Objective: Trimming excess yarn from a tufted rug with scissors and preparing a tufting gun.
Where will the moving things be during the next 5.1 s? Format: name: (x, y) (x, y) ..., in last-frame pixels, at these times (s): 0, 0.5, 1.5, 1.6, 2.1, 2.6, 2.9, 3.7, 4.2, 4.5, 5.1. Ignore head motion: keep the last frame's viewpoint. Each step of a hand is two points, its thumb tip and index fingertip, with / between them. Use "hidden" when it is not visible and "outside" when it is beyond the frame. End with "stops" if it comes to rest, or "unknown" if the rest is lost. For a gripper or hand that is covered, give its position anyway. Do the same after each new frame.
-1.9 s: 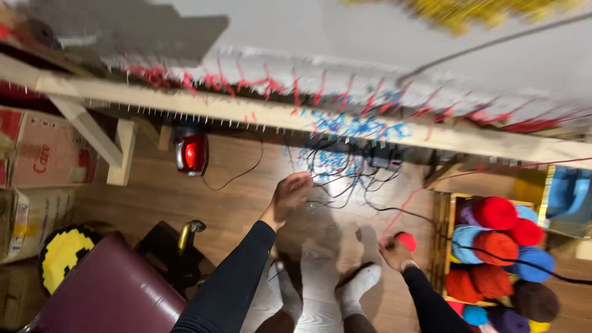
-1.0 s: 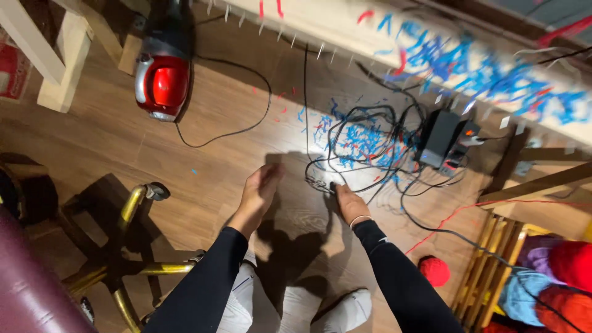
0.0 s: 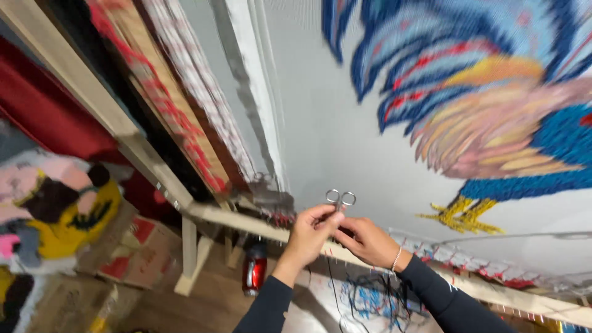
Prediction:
small silver scissors: (338, 207) (362, 155) (392, 40) (362, 35) (286, 7) (323, 40) (321, 38) (306, 41) (304, 37) (307, 35) (312, 44)
left hand: (339, 218)/(341, 214) (360, 187)/(355, 183) (336, 116)/(342, 79) (331, 119)/(342, 76) (329, 111)/(333, 84) (332, 109)/(343, 80) (331, 107)/(342, 83) (331, 101)/(336, 84) stops
right hand: (332, 232)/(340, 234) (344, 209)/(341, 201) (377, 124)/(379, 116) (372, 126)/(378, 120) (349, 122)/(353, 115) (348, 116)/(352, 110) (346, 113)/(350, 105) (341, 114)/(343, 105) (343, 117)/(346, 109) stops

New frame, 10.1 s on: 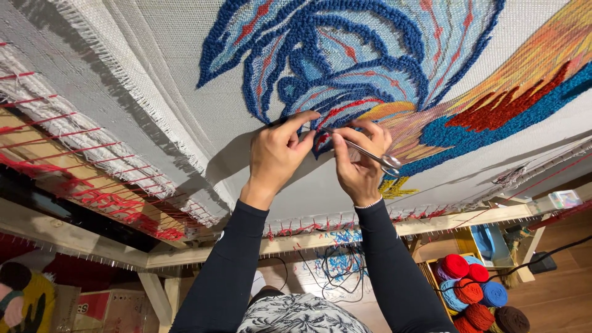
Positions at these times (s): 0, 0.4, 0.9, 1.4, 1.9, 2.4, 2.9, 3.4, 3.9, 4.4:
small silver scissors: (369, 154) (376, 152) (373, 163) (385, 155) (379, 159) (379, 148) (364, 152) stops
left hand: (313, 135)/(316, 113) (326, 162)/(324, 141) (333, 173)/(329, 167) (354, 190)/(349, 174) (347, 179)/(342, 173) (319, 142)/(322, 111) (316, 131)/(320, 109) stops
right hand: (332, 138)/(335, 132) (348, 149)/(343, 149) (400, 141)/(370, 138) (434, 136)/(381, 132) (432, 143)/(384, 133) (355, 139)/(357, 131) (338, 140)/(340, 131) (337, 138)/(340, 130) (339, 139)/(342, 131) (339, 141)/(343, 135)

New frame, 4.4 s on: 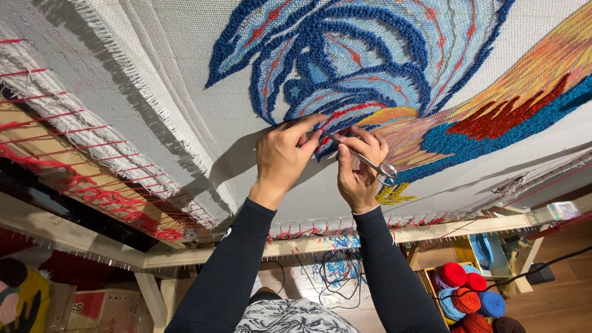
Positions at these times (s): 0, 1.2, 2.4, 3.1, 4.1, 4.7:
left hand: (319, 133)/(322, 116) (323, 139)/(314, 135) (322, 134)/(328, 108) stops
right hand: (340, 146)/(344, 140) (346, 148)/(344, 141) (348, 145)/(352, 136) (338, 133)/(341, 127) (343, 135)/(346, 129) (345, 136)/(347, 128)

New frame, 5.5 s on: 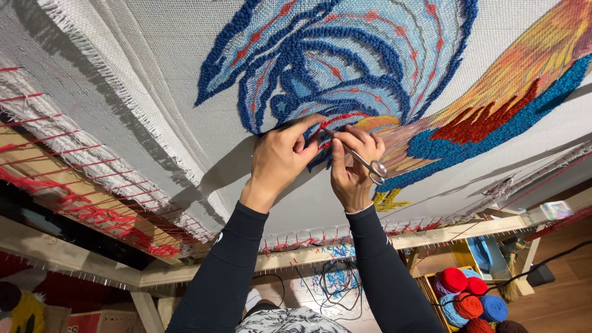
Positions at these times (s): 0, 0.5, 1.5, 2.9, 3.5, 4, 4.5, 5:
left hand: (317, 142)/(321, 117) (318, 142)/(322, 117) (317, 143)/(323, 118) (320, 147)/(323, 118) (329, 147)/(333, 114) stops

